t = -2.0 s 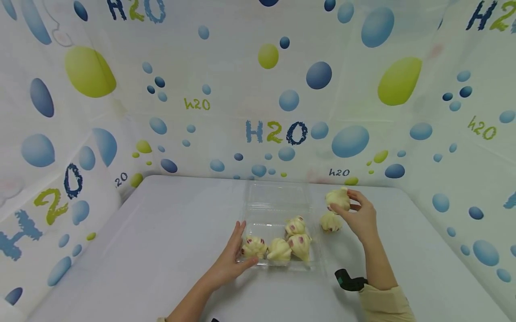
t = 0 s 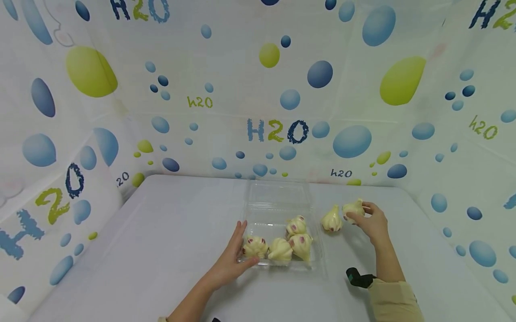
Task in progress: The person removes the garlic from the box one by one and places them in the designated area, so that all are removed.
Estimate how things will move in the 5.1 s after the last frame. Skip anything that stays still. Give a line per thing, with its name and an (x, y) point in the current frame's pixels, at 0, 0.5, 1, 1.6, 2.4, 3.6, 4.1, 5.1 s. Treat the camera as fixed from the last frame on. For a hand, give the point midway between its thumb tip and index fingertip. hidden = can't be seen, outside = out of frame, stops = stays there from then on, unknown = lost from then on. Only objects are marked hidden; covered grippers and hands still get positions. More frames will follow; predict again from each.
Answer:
right hand: (349, 207) (347, 212) (348, 213) (346, 218) (344, 218) (353, 210) (348, 205) (319, 204)

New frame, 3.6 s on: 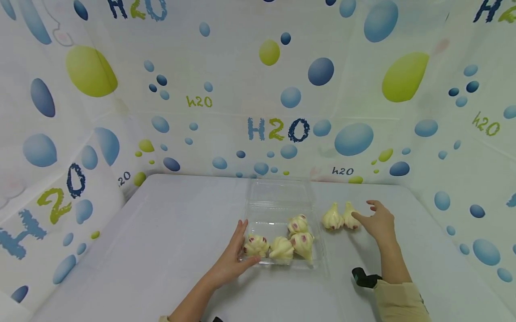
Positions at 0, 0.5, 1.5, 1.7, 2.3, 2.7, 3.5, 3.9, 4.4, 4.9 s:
right hand: (355, 209) (350, 204) (320, 203) (315, 204) (303, 208) (297, 210) (290, 216) (286, 218) (284, 222) (282, 222)

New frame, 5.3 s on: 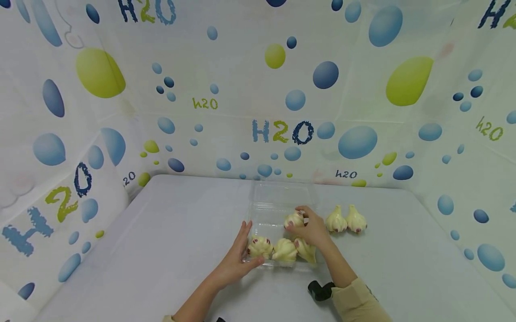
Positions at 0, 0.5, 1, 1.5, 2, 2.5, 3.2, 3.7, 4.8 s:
garlic bulb: (295, 221) (299, 213) (304, 209) (314, 207) (325, 206) (332, 205) (350, 199) (363, 198) (381, 201)
right hand: (285, 218) (288, 210) (293, 207) (303, 204) (315, 201) (323, 201) (340, 197) (354, 197) (372, 198)

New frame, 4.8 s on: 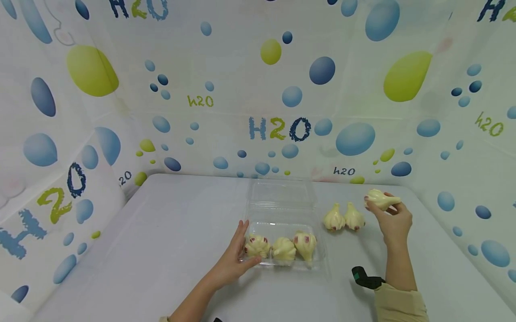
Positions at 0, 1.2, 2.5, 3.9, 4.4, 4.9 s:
garlic bulb: (379, 200) (381, 210) (375, 218) stops
right hand: (371, 197) (373, 209) (368, 220) (373, 212) (372, 207) (359, 201)

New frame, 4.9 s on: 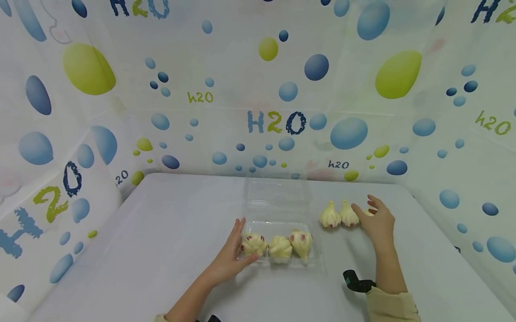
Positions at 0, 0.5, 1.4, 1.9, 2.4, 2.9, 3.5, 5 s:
right hand: (356, 200) (333, 199) (297, 202) (278, 207) (264, 209) (252, 213) (244, 220) (237, 244)

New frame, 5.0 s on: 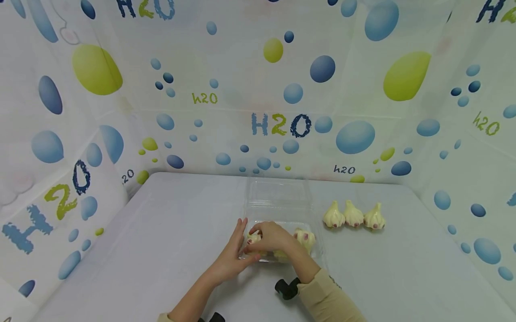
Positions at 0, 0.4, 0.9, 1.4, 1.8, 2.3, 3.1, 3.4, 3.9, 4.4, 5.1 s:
garlic bulb: (255, 239) (259, 229) (264, 222) (274, 218) (286, 212) (297, 212) (315, 210) (323, 212) (335, 214) (342, 215) (341, 220)
right hand: (241, 242) (245, 229) (251, 220) (262, 214) (274, 209) (285, 208) (303, 207) (312, 209) (325, 211) (333, 212) (331, 218)

